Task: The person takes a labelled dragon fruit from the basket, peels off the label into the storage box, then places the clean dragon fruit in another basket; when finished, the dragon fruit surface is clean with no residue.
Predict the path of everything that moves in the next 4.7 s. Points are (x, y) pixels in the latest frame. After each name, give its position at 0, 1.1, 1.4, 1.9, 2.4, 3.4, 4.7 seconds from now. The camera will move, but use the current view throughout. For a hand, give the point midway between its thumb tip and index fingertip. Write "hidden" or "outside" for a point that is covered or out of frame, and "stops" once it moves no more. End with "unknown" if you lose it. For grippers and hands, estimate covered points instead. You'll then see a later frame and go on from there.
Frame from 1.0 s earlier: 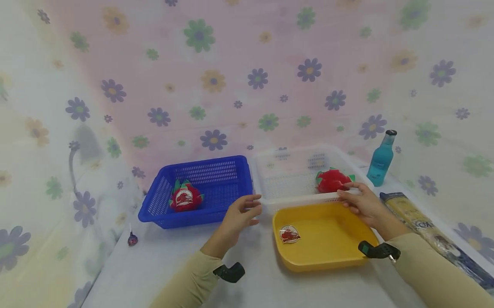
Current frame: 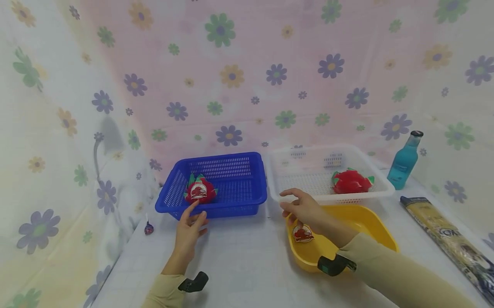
left hand: (205, 207) (197, 213) (195, 207) (186, 193) (188, 183) (195, 186) (208, 186)
right hand: (285, 200) (249, 196) (249, 197) stops

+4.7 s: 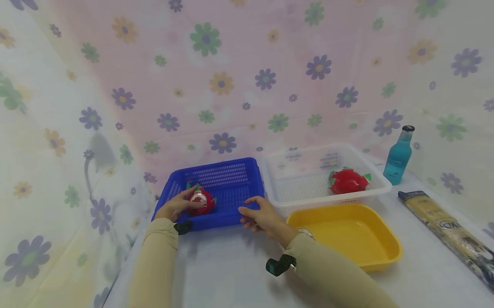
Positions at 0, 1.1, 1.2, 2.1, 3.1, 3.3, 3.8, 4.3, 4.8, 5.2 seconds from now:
red dragon fruit: (201, 202) (205, 202) (206, 201) (200, 198) (194, 188) (194, 186) (193, 190) (191, 202) (201, 223) (213, 253)
round red and white fruit label: (198, 199) (205, 196) (205, 196) (200, 191) (192, 182) (192, 181) (191, 187) (189, 201) (199, 225) (212, 255)
left hand: (204, 195) (209, 194) (210, 193) (203, 188) (196, 177) (195, 175) (194, 179) (192, 192) (205, 213) (217, 242)

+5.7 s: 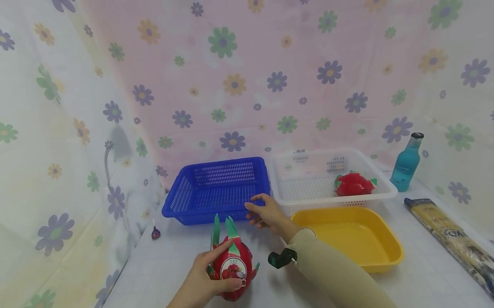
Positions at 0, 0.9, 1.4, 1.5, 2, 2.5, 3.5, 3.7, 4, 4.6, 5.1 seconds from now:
red dragon fruit: (233, 269) (243, 261) (250, 260) (250, 260) (250, 258) (254, 253) stops
round red and white fruit label: (233, 271) (245, 259) (257, 257) (257, 256) (257, 253) (261, 249) stops
left hand: (239, 257) (249, 248) (252, 249) (251, 249) (252, 247) (256, 243) stops
right hand: (253, 202) (252, 202) (253, 203) (253, 202) (255, 204) (257, 234) (265, 240) stops

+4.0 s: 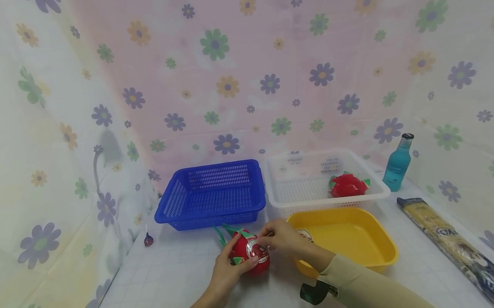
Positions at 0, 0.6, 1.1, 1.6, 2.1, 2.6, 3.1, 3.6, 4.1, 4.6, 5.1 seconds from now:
round red and white fruit label: (258, 251) (257, 252) (257, 252) (257, 254) (260, 253) (263, 247) (295, 235) (319, 229) (322, 233) stops
right hand: (261, 244) (264, 245) (261, 246) (263, 244) (263, 242) (265, 236) (299, 224) (325, 224) (330, 228) (333, 233) (332, 233)

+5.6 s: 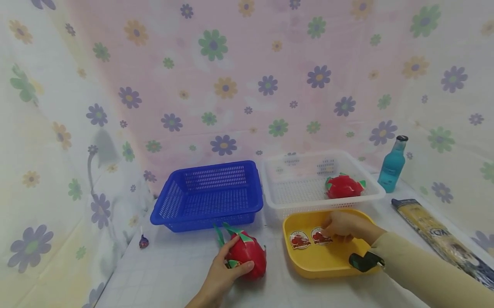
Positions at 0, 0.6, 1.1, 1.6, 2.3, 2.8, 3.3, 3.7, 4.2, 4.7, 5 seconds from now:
red dragon fruit: (247, 258) (250, 266) (255, 274) (258, 275) stops
left hand: (249, 248) (252, 258) (257, 267) (261, 265) stops
right hand: (327, 237) (327, 241) (328, 226) (354, 203) (375, 190) (370, 189) (369, 190) (367, 189) (367, 187) (365, 188) (363, 190)

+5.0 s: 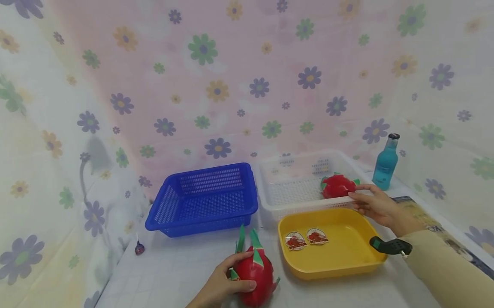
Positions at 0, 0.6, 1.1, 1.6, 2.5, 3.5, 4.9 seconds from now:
red dragon fruit: (255, 277) (255, 278) (256, 278) (250, 261) (251, 202) (262, 166) (280, 165)
left hand: (257, 267) (257, 266) (256, 268) (250, 248) (251, 194) (265, 157) (287, 156)

